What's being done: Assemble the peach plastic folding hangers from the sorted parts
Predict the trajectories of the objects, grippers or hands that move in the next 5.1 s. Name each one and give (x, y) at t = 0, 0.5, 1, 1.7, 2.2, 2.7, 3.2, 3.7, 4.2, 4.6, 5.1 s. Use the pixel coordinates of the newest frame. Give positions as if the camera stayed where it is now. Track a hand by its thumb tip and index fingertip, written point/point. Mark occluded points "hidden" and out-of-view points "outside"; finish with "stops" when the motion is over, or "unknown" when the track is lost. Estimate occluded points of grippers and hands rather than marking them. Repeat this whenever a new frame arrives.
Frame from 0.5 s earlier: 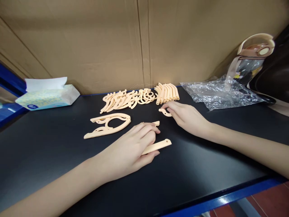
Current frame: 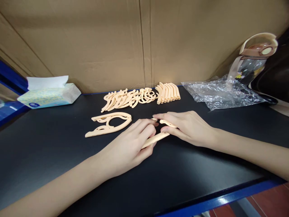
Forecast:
small peach plastic hook: (169, 124) (169, 124) (169, 124) (169, 128) (167, 131) (168, 132) (169, 132) (168, 133) (168, 136) (170, 133) (170, 132)
left hand: (153, 142)/(152, 146) (153, 138)/(153, 139) (154, 139)/(157, 137) (155, 142)/(159, 134) (153, 141)/(156, 136) (157, 144)/(161, 136) (156, 144)/(160, 136) (156, 147)/(160, 140) (157, 147)/(161, 142) (156, 146)/(159, 140) (156, 145)/(161, 138)
right hand: (161, 128)/(156, 120) (165, 124)/(163, 125) (166, 129)/(164, 127) (162, 134)/(167, 133) (161, 136)/(167, 135) (160, 141)/(167, 136) (162, 137)/(172, 137) (161, 147)/(170, 137) (161, 144)/(171, 141) (163, 141)/(172, 138) (162, 141)/(170, 137)

